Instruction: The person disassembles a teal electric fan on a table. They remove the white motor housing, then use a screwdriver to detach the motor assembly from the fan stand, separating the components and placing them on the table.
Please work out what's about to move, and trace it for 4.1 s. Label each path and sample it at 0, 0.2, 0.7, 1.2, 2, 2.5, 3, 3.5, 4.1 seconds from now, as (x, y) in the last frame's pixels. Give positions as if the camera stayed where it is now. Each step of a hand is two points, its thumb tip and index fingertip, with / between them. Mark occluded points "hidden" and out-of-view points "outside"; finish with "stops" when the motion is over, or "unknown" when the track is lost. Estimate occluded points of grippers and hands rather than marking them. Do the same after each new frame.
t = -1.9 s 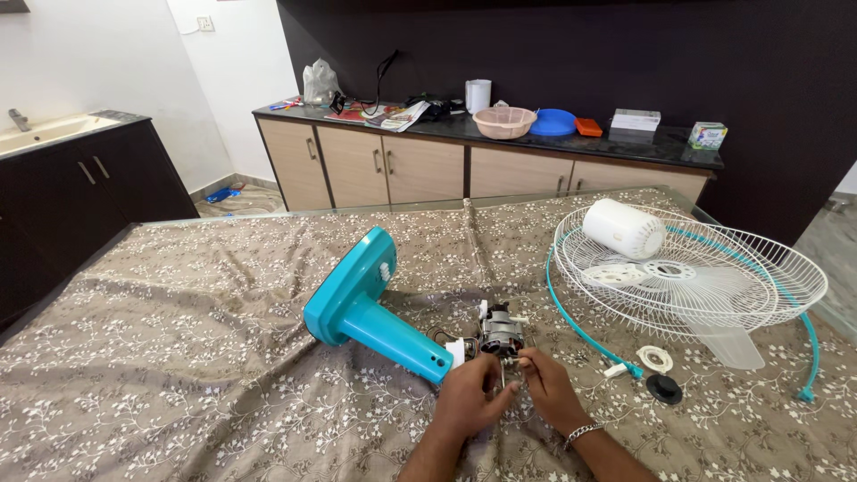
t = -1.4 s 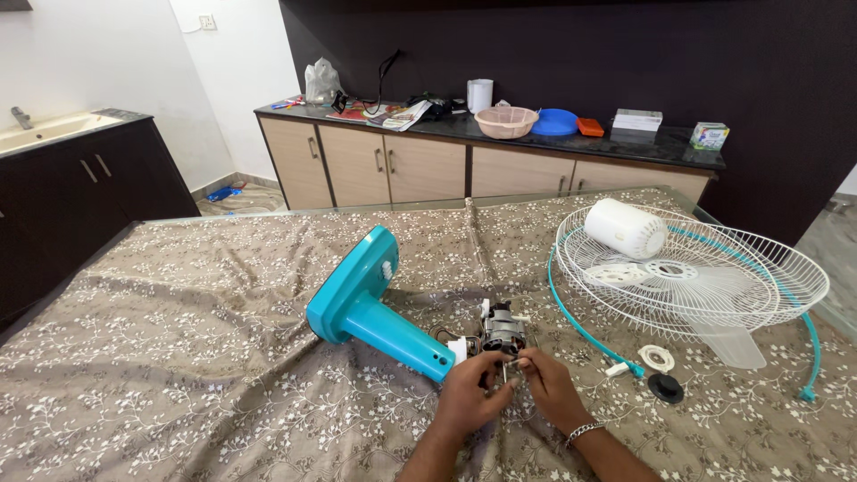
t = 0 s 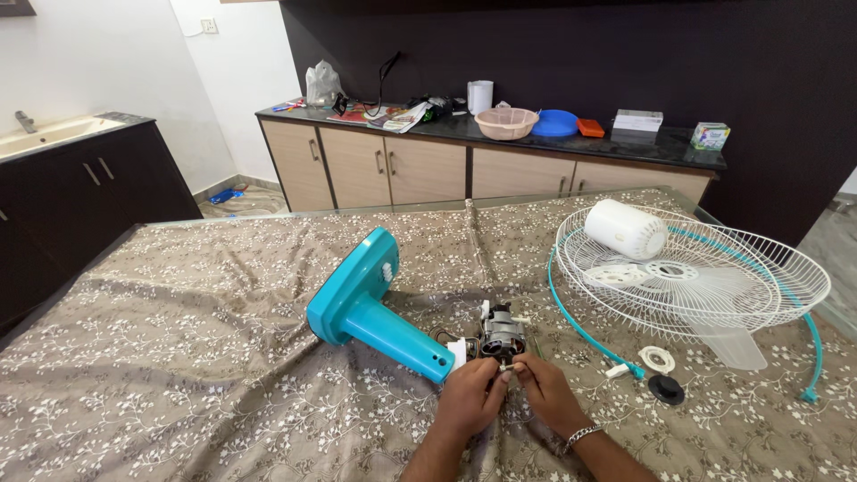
left hand: (508, 374)/(494, 375) (505, 374)/(498, 365) (501, 368)/(492, 379) (501, 369)/(492, 376) (499, 365)/(490, 375) (503, 368)/(496, 366) (503, 368)/(495, 369) (488, 364)/(479, 364) (421, 334)/(363, 333)
right hand: (517, 365)/(515, 362) (516, 367)/(514, 366) (514, 373)/(511, 368) (516, 371)/(513, 363) (517, 372)/(511, 362) (576, 332)/(581, 329) (587, 336)/(586, 331) (561, 341)/(569, 333) (512, 395)/(501, 366)

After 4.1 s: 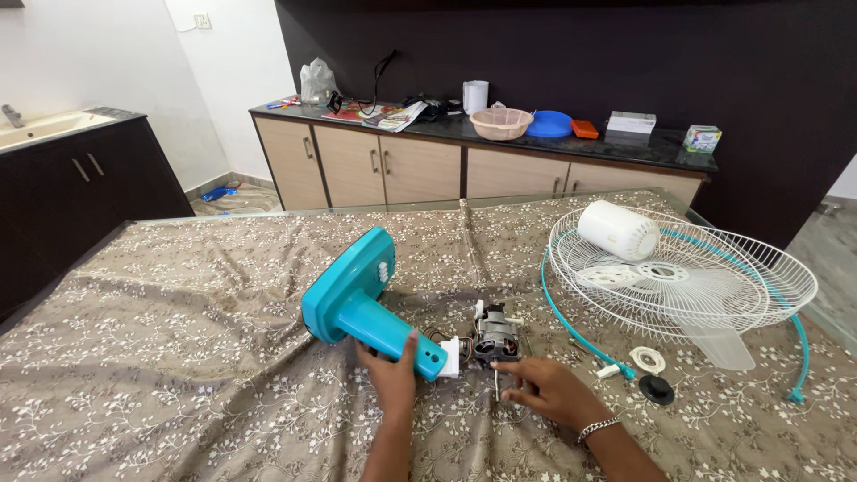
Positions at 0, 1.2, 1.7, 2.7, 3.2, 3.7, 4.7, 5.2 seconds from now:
teal fan stand: (362, 311) (325, 301) stops
metal fan motor assembly: (495, 336) (486, 337) (486, 337) (480, 338) (481, 337) (485, 338) (473, 346) (480, 343)
left hand: (415, 334)/(356, 333) (452, 384)/(414, 326) (468, 398)/(452, 342) (472, 367)/(461, 371) (452, 368)/(433, 333) (490, 386)/(461, 340) (438, 373)/(432, 318) (489, 378)/(477, 320)
right hand: (505, 395)/(494, 366) (523, 363)/(532, 352) (532, 364)/(538, 352) (536, 360)/(541, 348) (497, 392)/(497, 364) (504, 382)/(503, 355) (535, 361)/(548, 358) (538, 352)/(544, 355)

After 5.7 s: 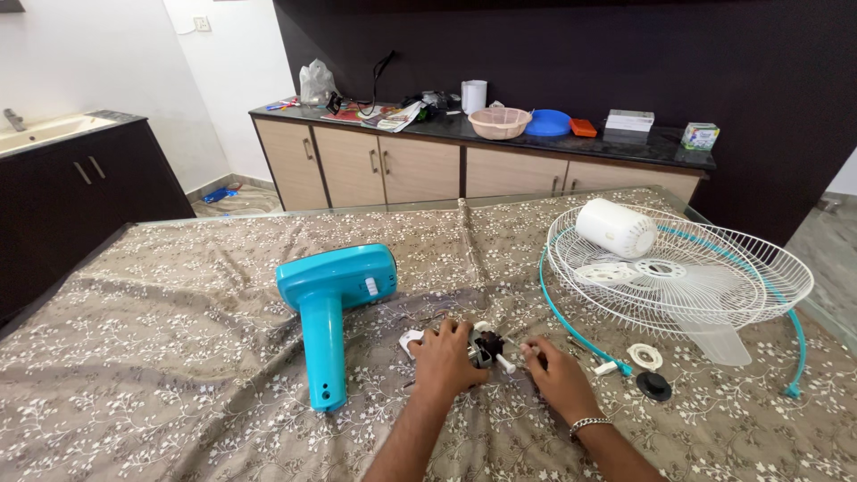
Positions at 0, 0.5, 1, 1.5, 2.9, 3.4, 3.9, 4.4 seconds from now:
left hand: (485, 381)/(466, 322) (496, 348)/(491, 325) (492, 345)/(496, 333) stops

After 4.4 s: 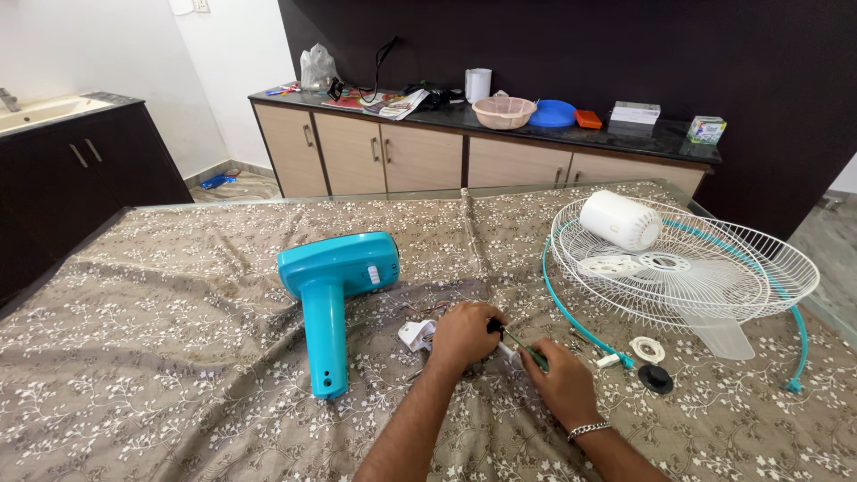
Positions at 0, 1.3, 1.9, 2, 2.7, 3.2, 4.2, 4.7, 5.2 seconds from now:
green-handled screwdriver: (528, 351) (512, 377) (536, 336) (538, 338) (534, 348) stops
right hand: (522, 352)/(533, 356) (513, 384)/(505, 362) (542, 350)/(537, 321) (541, 347)/(538, 323) (528, 349)/(525, 342) (526, 345)/(526, 342) (528, 345)/(528, 342) (529, 343)/(537, 338) (527, 351)/(532, 339)

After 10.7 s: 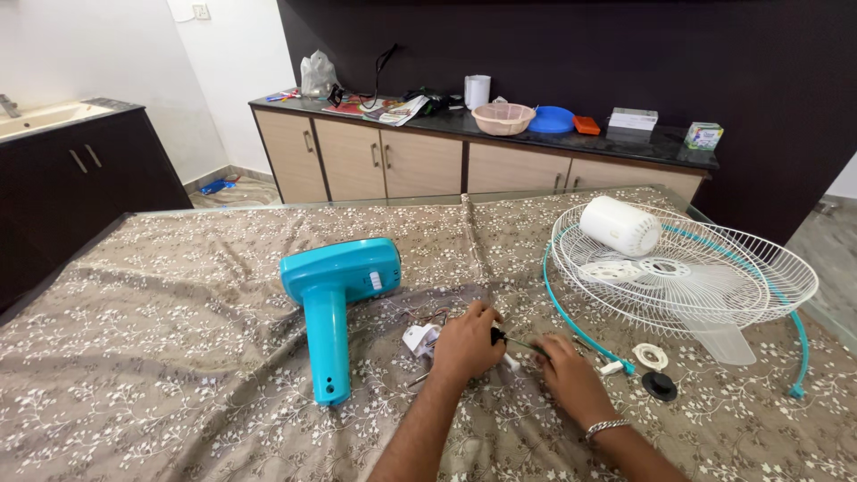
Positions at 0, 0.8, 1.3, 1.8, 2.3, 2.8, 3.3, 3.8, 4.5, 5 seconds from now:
green-handled screwdriver: (529, 347) (516, 327) (518, 330) (515, 320) (514, 325) (527, 322) (516, 335) (512, 335) (509, 343) (540, 338)
right hand: (535, 357)/(531, 346) (516, 333)/(517, 325) (519, 333)/(520, 327) (516, 325)/(516, 321) (513, 332)/(517, 327) (516, 325)/(530, 327) (499, 335)/(518, 350) (502, 335)/(509, 340) (506, 347)/(508, 333) (538, 344)/(538, 334)

